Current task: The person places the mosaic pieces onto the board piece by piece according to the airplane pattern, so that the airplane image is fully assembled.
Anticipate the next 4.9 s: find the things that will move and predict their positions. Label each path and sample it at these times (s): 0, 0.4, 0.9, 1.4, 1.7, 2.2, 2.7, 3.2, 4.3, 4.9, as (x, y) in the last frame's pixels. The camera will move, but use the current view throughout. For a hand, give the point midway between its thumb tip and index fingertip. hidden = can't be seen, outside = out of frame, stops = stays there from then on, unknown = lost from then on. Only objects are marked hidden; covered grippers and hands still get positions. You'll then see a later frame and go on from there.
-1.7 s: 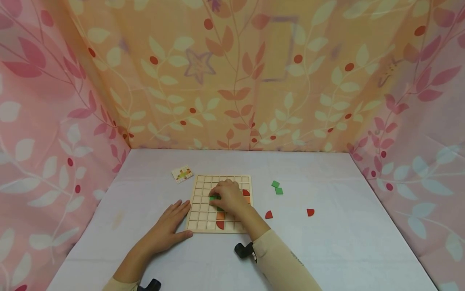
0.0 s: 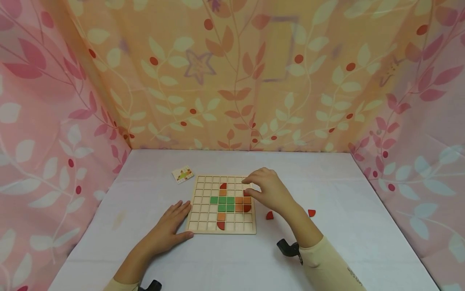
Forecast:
green square tile: (280, 192) (280, 192) (280, 192) (280, 192) (280, 191) (280, 190) (280, 191) (280, 190) (258, 186) (236, 188)
right hand: (243, 188) (259, 189) (272, 184) (279, 185) (280, 188) (280, 191) (279, 192) (279, 192) (257, 187) (234, 189)

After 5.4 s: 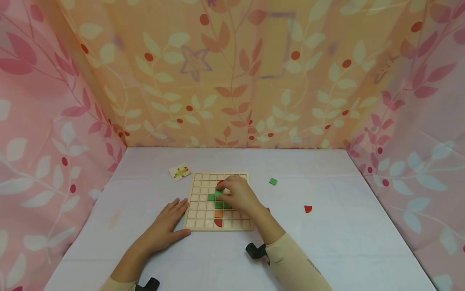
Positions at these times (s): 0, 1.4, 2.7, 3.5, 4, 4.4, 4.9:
green square tile: (219, 193) (210, 205) stops
right hand: (216, 195) (207, 207) (229, 189) (265, 177) (271, 179) stops

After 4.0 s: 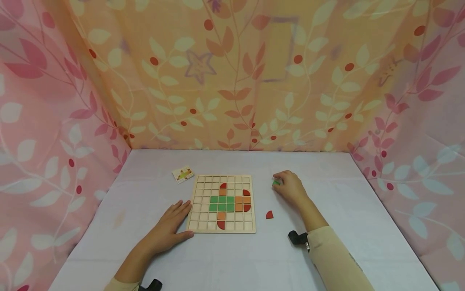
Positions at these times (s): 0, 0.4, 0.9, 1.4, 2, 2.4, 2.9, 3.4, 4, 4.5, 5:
green square tile: (277, 183) (276, 183) (276, 184) (271, 182) (253, 182) (239, 184) (224, 190) (213, 196) (207, 203) stops
right hand: (273, 182) (274, 183) (274, 184) (269, 183) (250, 182) (236, 184) (220, 191) (209, 196) (201, 205) (200, 207) (199, 209)

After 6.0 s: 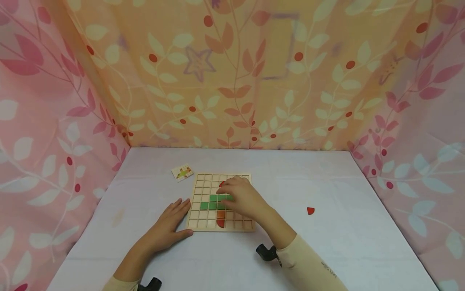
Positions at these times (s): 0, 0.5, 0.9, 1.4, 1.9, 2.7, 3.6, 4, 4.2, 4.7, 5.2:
red quarter-circle tile: (269, 214) (269, 214) (269, 214) (269, 214) (269, 213) (269, 213) (264, 200) (250, 193) (244, 191) (225, 190) (214, 191)
right hand: (218, 200) (247, 202) (263, 207) (268, 211) (268, 214) (267, 216) (263, 203) (249, 196) (241, 193) (223, 192) (209, 193)

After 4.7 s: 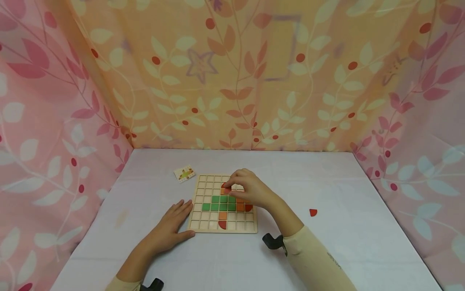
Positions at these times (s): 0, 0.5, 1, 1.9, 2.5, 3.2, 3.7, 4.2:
red quarter-circle tile: (227, 191) (215, 192) (209, 195) (206, 198) stops
right hand: (225, 193) (211, 194) (205, 196) (203, 200) stops

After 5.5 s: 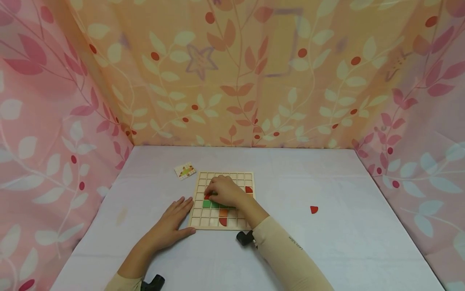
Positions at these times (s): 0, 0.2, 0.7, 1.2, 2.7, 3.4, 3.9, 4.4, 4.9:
right hand: (205, 198) (206, 198) (234, 188) (278, 188) (313, 209) stops

